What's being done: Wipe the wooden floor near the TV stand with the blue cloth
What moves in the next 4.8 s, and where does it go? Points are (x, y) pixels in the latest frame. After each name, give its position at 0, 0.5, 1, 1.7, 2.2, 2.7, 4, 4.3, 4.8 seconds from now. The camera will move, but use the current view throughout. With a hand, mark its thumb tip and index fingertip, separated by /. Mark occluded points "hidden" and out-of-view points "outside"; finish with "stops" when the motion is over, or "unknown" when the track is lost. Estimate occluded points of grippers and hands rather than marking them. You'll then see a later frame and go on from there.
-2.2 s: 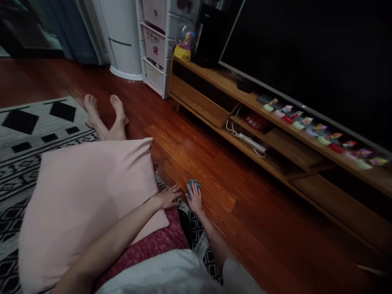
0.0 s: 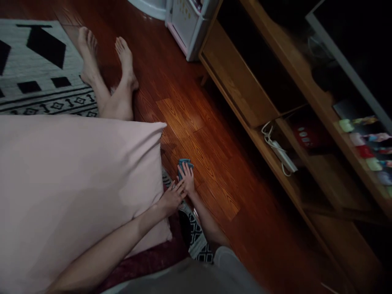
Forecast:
blue cloth: (185, 168) (221, 184) (217, 201) (207, 199) (202, 203) (216, 189) (219, 209) (220, 196) (225, 213)
left hand: (183, 207)/(189, 193) (181, 204)/(186, 191) (180, 202)/(184, 190) (180, 200)/(185, 187) (180, 198)/(184, 185) (178, 197)/(184, 185) (179, 219)/(193, 218) (180, 215)/(193, 212) (178, 214)/(189, 207)
right hand: (179, 176)/(178, 165) (214, 183)/(220, 177) (209, 203)/(212, 193) (197, 200)/(202, 191) (191, 207)/(196, 196) (207, 188)/(213, 181) (208, 209)/(213, 200) (210, 194)/(216, 187) (215, 211)/(221, 204)

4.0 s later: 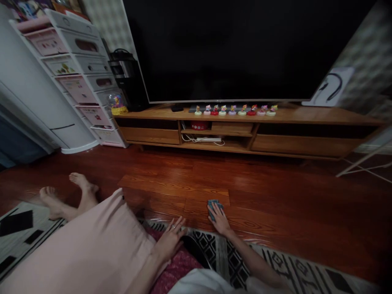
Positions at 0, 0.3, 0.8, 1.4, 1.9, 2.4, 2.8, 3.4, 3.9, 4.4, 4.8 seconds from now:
blue cloth: (214, 207) (208, 198) (222, 206) (222, 220) (213, 206) (216, 189) (194, 214) (181, 208) (224, 191) (190, 213) (221, 199)
left hand: (180, 243)/(189, 230) (178, 239)/(187, 226) (178, 240)/(184, 227) (178, 240)/(182, 227) (179, 239)/(181, 226) (181, 240)/(182, 226) (182, 242)/(184, 227) (183, 241)/(185, 227) (182, 240)/(183, 227) (181, 239)/(182, 226) (179, 237)/(181, 225)
right hand: (208, 216)/(207, 206) (200, 205)/(200, 195) (214, 213)/(214, 203) (217, 229)/(214, 217) (208, 216)/(206, 205) (210, 192)/(212, 185) (193, 227)/(187, 217) (181, 220)/(175, 208) (217, 194)/(219, 187) (189, 225)/(183, 213) (216, 206)/(214, 197)

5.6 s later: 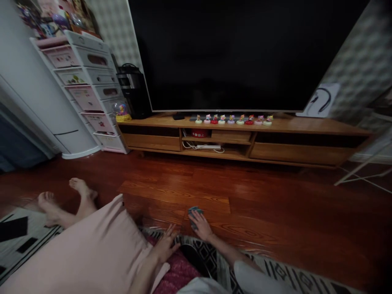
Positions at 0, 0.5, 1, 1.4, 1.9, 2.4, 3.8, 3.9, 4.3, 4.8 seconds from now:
blue cloth: (195, 216) (220, 221) (204, 207) (225, 214) (199, 211) (227, 217) (184, 203) (181, 213) (226, 197) (190, 219)
left hand: (179, 246)/(180, 232) (178, 247)/(180, 233) (178, 246)/(180, 233) (180, 246)/(181, 233) (179, 245)/(181, 233) (179, 247)/(180, 233) (144, 214)/(148, 210) (140, 212)/(145, 209) (165, 223)/(164, 216) (181, 242)/(182, 230)
right hand: (194, 228)/(189, 216) (211, 229)/(212, 215) (201, 216)/(197, 206) (216, 219)/(218, 208) (198, 222)/(193, 210) (217, 221)/(221, 210) (181, 214)/(178, 202) (182, 225)/(175, 213) (220, 204)/(219, 195) (190, 232)/(184, 218)

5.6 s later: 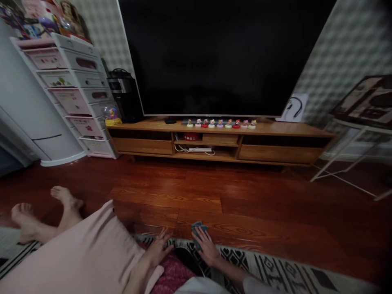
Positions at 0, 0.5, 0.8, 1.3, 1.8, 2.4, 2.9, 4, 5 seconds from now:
blue cloth: (199, 233) (196, 211) (193, 231) (187, 211) (213, 209) (211, 227) (197, 219) (217, 218) (221, 209)
right hand: (196, 243)/(193, 230) (190, 222)/(188, 212) (190, 246)/(186, 233) (182, 222)/(179, 213) (206, 215)/(206, 207) (207, 239)/(204, 228) (192, 231)/(190, 221) (213, 227)/(210, 218) (212, 210)/(214, 203)

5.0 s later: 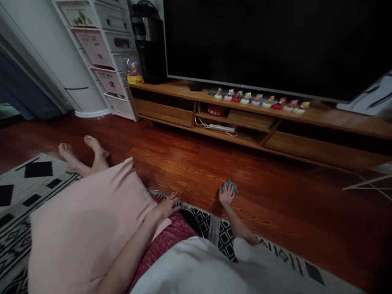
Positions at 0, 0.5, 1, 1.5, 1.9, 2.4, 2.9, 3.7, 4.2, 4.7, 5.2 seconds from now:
blue cloth: (230, 189) (192, 196) (189, 187) (190, 183) (195, 197) (192, 180) (200, 200) (202, 202) (201, 188) (205, 186) (210, 201)
right hand: (220, 188)/(224, 182) (188, 206)/(184, 196) (185, 195)/(182, 187) (185, 189)/(183, 182) (193, 207)/(189, 198) (186, 186)/(185, 180) (197, 210)/(194, 200) (198, 213)/(196, 202) (195, 197)/(194, 188) (196, 192)/(198, 183) (203, 212)/(202, 200)

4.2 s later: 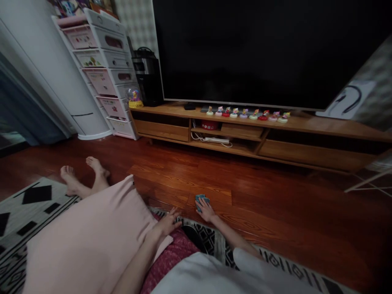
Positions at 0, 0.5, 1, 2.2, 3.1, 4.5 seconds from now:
blue cloth: (202, 202) (206, 199) (212, 215) (209, 194) (218, 206) (204, 196)
right hand: (196, 212)/(195, 203) (197, 206)/(199, 197) (206, 228)/(204, 215) (202, 200)/(204, 193) (211, 212)/(212, 204) (198, 202)/(198, 195)

